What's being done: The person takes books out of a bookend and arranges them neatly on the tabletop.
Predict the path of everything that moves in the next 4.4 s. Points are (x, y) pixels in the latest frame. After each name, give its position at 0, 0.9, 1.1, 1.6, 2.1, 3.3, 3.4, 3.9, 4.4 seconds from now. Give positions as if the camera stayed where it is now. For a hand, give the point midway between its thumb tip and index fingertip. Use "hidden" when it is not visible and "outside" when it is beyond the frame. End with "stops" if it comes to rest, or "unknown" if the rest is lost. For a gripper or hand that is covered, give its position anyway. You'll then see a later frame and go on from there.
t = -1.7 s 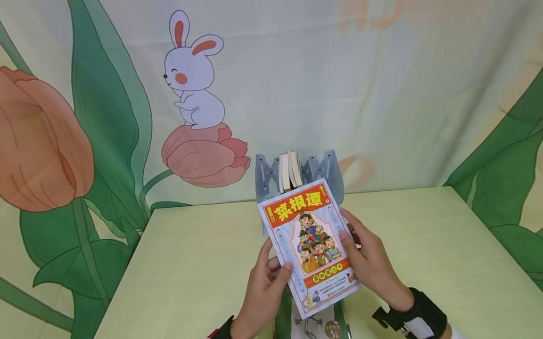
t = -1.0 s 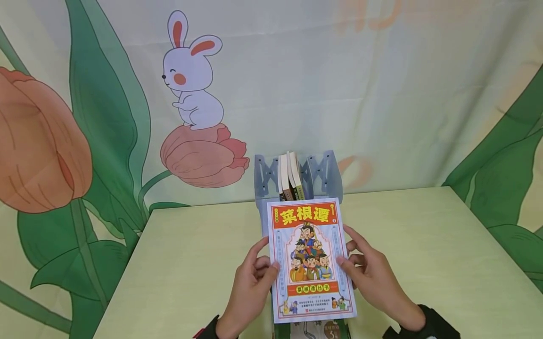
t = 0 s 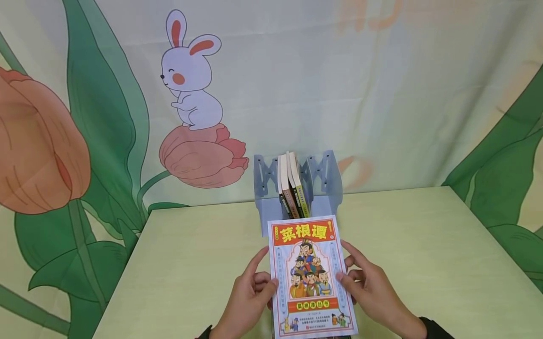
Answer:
pale blue book with red and yellow title: (310, 276) (310, 288) (310, 292) (309, 297) (309, 301) stops
left hand: (267, 251) (270, 262) (270, 265) (271, 272) (271, 276) (272, 281) stops
right hand: (324, 247) (322, 260) (322, 263) (320, 268) (319, 272) (319, 276) stops

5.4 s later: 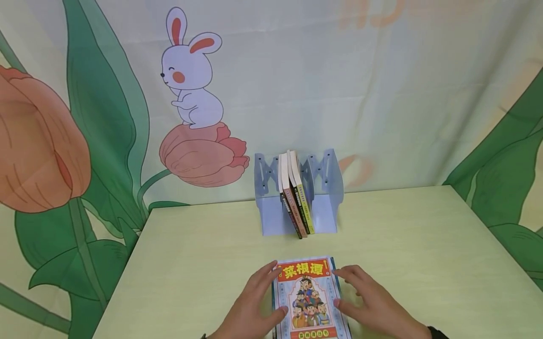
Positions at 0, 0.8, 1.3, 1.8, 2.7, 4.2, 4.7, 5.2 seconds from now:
left hand: (278, 273) (284, 270) (288, 255) (283, 231) (279, 213) (274, 191) (272, 188) (275, 186)
right hand: (319, 272) (318, 265) (319, 262) (317, 261) (321, 256) (326, 252) unknown

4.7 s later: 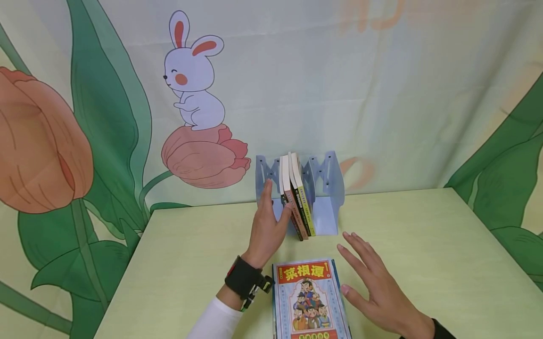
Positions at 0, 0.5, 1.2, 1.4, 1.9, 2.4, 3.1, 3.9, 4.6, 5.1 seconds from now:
dark Sherlock Holmes cartoon book: (285, 198) (285, 198) (285, 198) (285, 198) (282, 197) (282, 197) (282, 197) (282, 197) (280, 192) (278, 187)

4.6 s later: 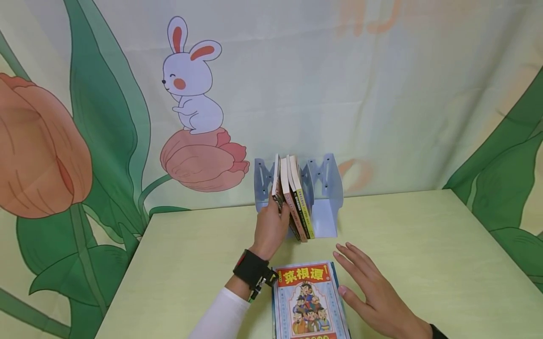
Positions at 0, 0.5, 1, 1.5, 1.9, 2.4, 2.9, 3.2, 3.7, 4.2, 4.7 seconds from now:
dark Sherlock Holmes cartoon book: (278, 195) (276, 190) (273, 183) (271, 179) (267, 176) (265, 175) (261, 174) (258, 173) (254, 170) (257, 176) (267, 189)
left hand: (274, 190) (272, 189) (271, 188) (268, 192) (263, 193) (259, 196) (255, 201) (252, 199) (247, 194) (246, 194) (253, 208)
right hand: (322, 258) (322, 258) (322, 258) (322, 257) (325, 255) (325, 256) (326, 255) (326, 256) (326, 254) (328, 251) (329, 238)

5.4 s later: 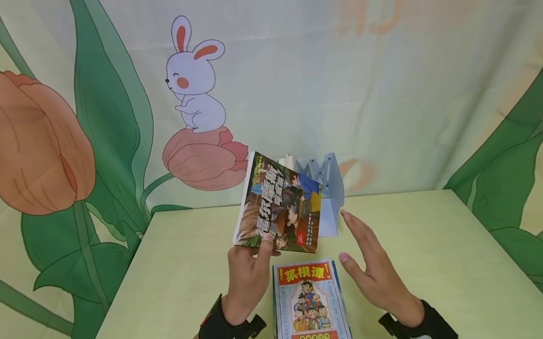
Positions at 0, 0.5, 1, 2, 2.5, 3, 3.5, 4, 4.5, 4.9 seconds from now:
dark Sherlock Holmes cartoon book: (280, 207) (285, 218) (291, 231) (302, 250) (304, 258) (305, 265) (307, 270) (307, 273) (308, 273) (314, 268)
left hand: (265, 223) (265, 229) (267, 235) (273, 240) (275, 245) stops

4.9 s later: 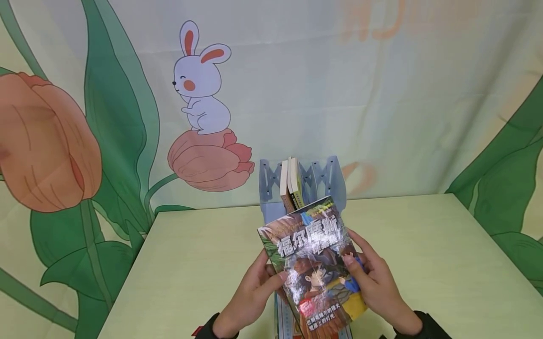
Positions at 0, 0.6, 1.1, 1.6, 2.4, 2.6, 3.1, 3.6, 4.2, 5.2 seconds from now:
dark Sherlock Holmes cartoon book: (316, 268) (317, 261) (317, 264) (317, 265) (316, 278) (315, 282) (315, 293) (314, 298) (315, 301) (316, 303)
left hand: (278, 244) (274, 240) (275, 243) (270, 239) (271, 245) (272, 249) (272, 260) (272, 265) (274, 268) (274, 272)
right hand: (332, 234) (337, 230) (336, 234) (335, 236) (333, 245) (331, 248) (330, 258) (328, 263) (328, 267) (326, 271)

